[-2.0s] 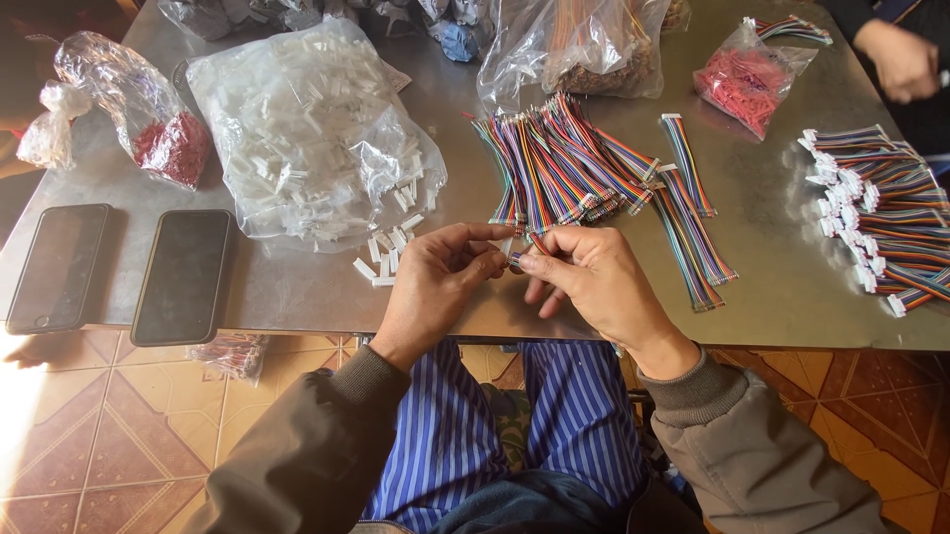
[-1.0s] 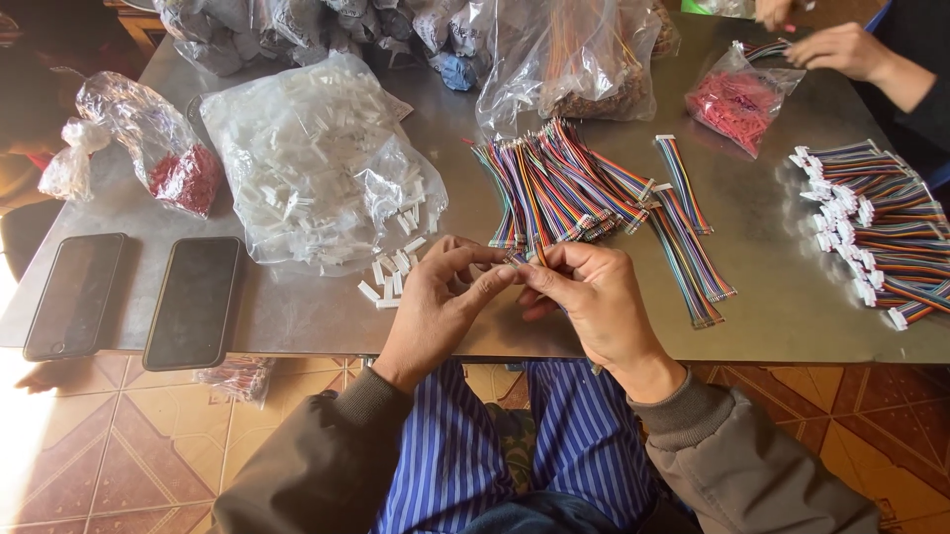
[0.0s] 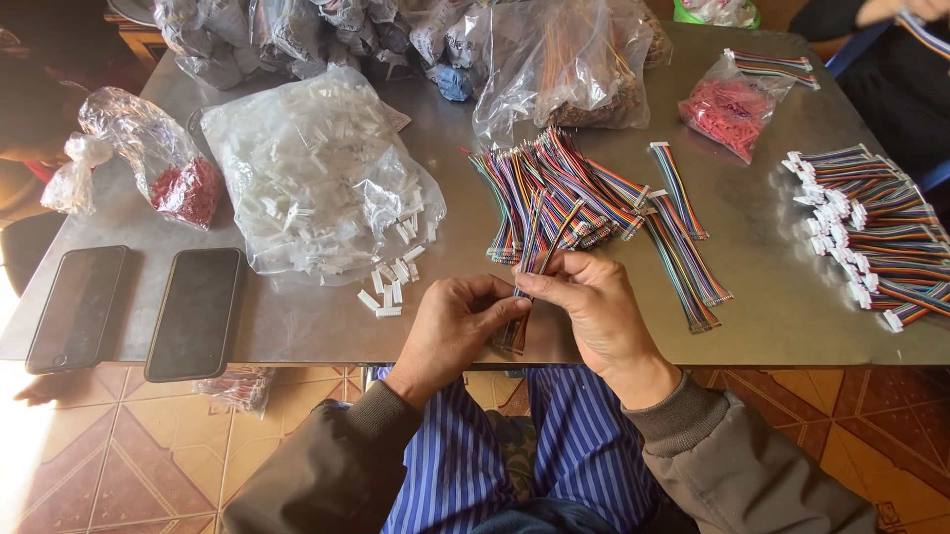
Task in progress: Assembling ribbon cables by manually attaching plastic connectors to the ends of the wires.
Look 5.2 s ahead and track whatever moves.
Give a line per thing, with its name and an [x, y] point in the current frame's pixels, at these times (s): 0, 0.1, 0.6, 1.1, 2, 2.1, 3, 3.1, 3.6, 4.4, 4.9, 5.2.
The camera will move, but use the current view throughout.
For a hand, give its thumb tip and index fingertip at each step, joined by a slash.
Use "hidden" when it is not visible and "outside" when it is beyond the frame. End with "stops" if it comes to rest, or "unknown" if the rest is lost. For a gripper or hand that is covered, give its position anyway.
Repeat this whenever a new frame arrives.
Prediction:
multicolored ribbon cable: [527, 282] [533, 275] [533, 263] [536, 269] [542, 325] [547, 325] [539, 293] [542, 289] [543, 265] [533, 275] stops
left hand: [527, 306]/[526, 306] [533, 319]/[531, 310] [520, 299]/[526, 299] [526, 313]/[529, 316] [513, 282]/[511, 285] [516, 284]/[515, 289] [505, 270]/[503, 282] [512, 275]/[508, 279] [499, 279]/[497, 272] [493, 271]/[501, 254] [496, 274]/[504, 257] [501, 277]/[508, 258]
right hand: [509, 274]/[519, 273] [520, 265]/[528, 265] [502, 286]/[512, 281] [516, 268]/[523, 265] [494, 310]/[506, 313] [504, 311]/[515, 314] [488, 283]/[491, 293] [506, 280]/[511, 291] [531, 282]/[538, 293] [521, 287]/[520, 295] [524, 284]/[523, 295] [529, 288]/[534, 304]

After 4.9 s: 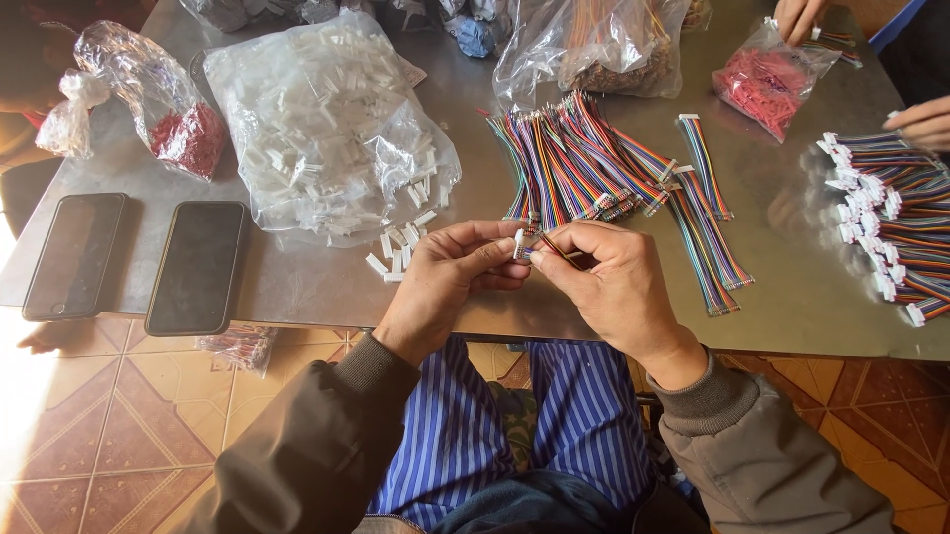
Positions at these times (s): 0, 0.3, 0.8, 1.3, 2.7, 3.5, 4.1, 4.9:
multicolored ribbon cable: [555, 249] [554, 248] [575, 284] [562, 253] [551, 237] [554, 244] [558, 246] [550, 250]
left hand: [512, 243]/[521, 225] [518, 245]/[525, 226] [514, 269]/[531, 237] [518, 251]/[529, 234] [511, 231]/[522, 241] [508, 237]/[516, 218] [512, 239]/[519, 222] [512, 254]/[519, 231]

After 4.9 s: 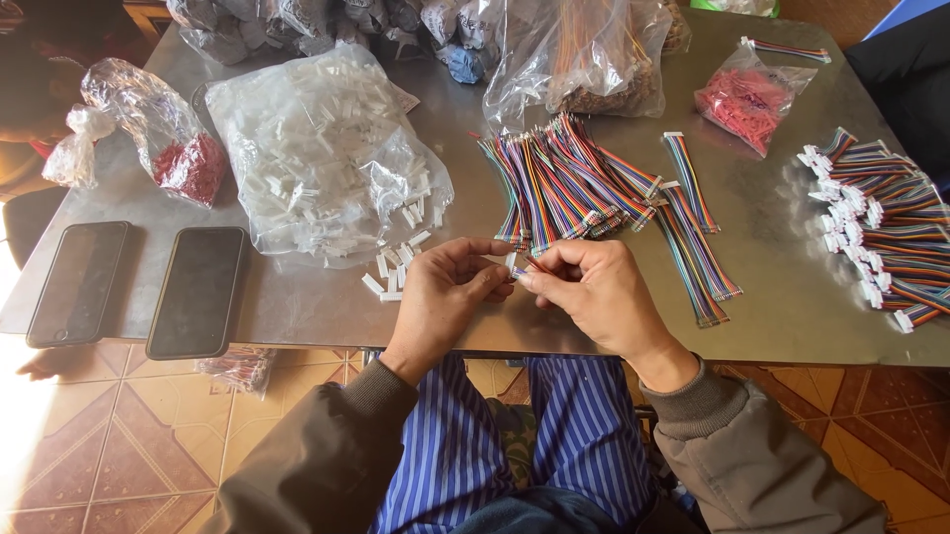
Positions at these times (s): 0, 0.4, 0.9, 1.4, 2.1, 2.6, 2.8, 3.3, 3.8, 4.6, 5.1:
multicolored ribbon cable: [540, 267] [537, 263] [537, 266] [530, 265] [521, 263] [519, 264] [517, 266] [573, 251] [535, 222] [534, 230] [557, 257]
small white plastic connector: [512, 263] [513, 264] [512, 263] [511, 259] [512, 251] [510, 253] [507, 257] [594, 176] [543, 128] [520, 138] [579, 177]
left hand: [503, 272]/[510, 249] [506, 275]/[511, 251] [507, 273]/[512, 250] [506, 269]/[507, 248] [514, 253]/[521, 266] [505, 254]/[511, 274] [497, 248]/[501, 270] [557, 318]/[554, 313] [523, 285]/[522, 283] [530, 290]/[528, 296] [542, 318]/[529, 322]
right hand: [524, 280]/[526, 285] [525, 275]/[527, 282] [525, 276]/[527, 287] [525, 269]/[520, 281] [515, 262]/[514, 282] [509, 269]/[509, 286] [506, 272]/[509, 286] [599, 196]/[576, 199] [520, 272]/[527, 274] [532, 249]/[540, 255] [573, 219]/[578, 224]

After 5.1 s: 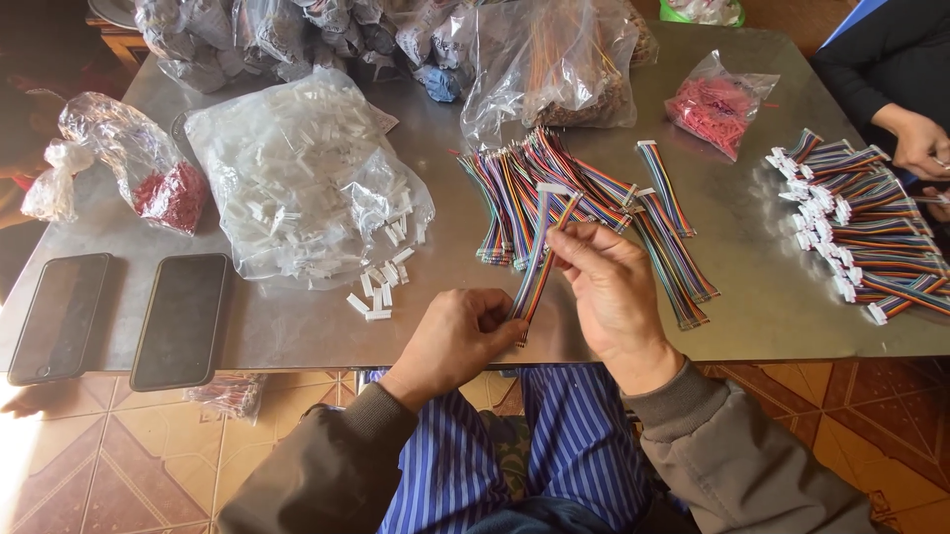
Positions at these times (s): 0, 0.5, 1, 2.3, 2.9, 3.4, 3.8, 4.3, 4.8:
multicolored ribbon cable: [536, 267] [531, 311] [520, 309] [548, 313] [546, 331] [549, 331] [550, 333] [556, 338] [521, 290]
small white plastic connector: [552, 188] [489, 240] hidden [491, 287] [488, 270] stops
left hand: [525, 327]/[513, 332] [508, 285]/[467, 242] [494, 273]/[489, 283] [501, 306]/[500, 289] [480, 271]/[490, 253] [484, 271]/[496, 255] [488, 273]/[498, 259] [498, 284]/[501, 261] [495, 280]/[496, 257]
right hand: [549, 229]/[553, 233] [526, 255]/[539, 270] [501, 294]/[507, 302] [532, 262]/[536, 270] [519, 280]/[516, 283] [514, 282]/[512, 283] [516, 282]/[515, 285] [525, 283]/[522, 287] [518, 275]/[518, 283]

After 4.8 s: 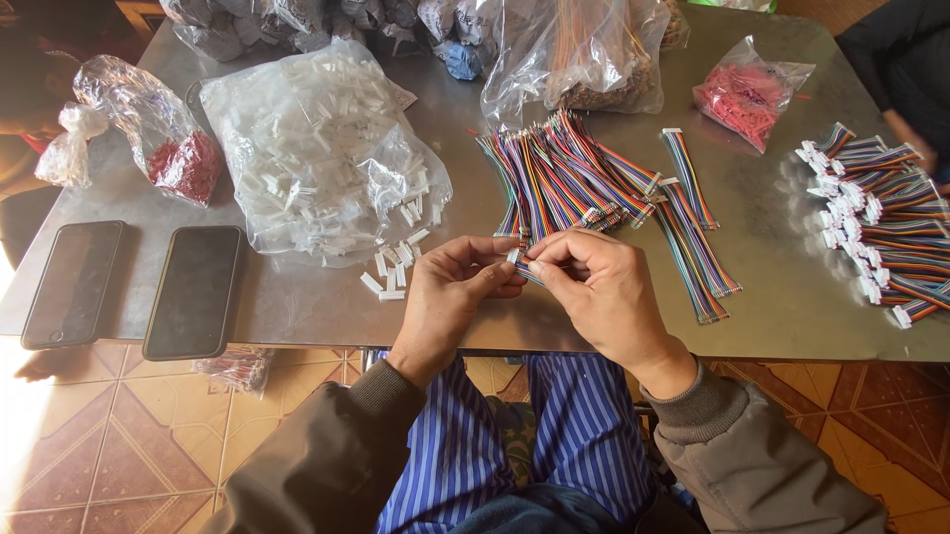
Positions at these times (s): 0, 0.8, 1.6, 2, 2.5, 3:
multicolored ribbon cable: [540, 277] [542, 279] [537, 280] [533, 274] [521, 268] [536, 302]
left hand: [513, 266]/[516, 243] [516, 268]/[520, 245] [512, 268]/[516, 249] [508, 255]/[512, 238] [513, 256]/[518, 262] [485, 237]/[492, 243]
right hand: [538, 262]/[538, 270] [537, 263]/[532, 266] [531, 267]/[526, 274] [531, 256]/[523, 267] [527, 260]/[521, 276] [511, 281]/[511, 278]

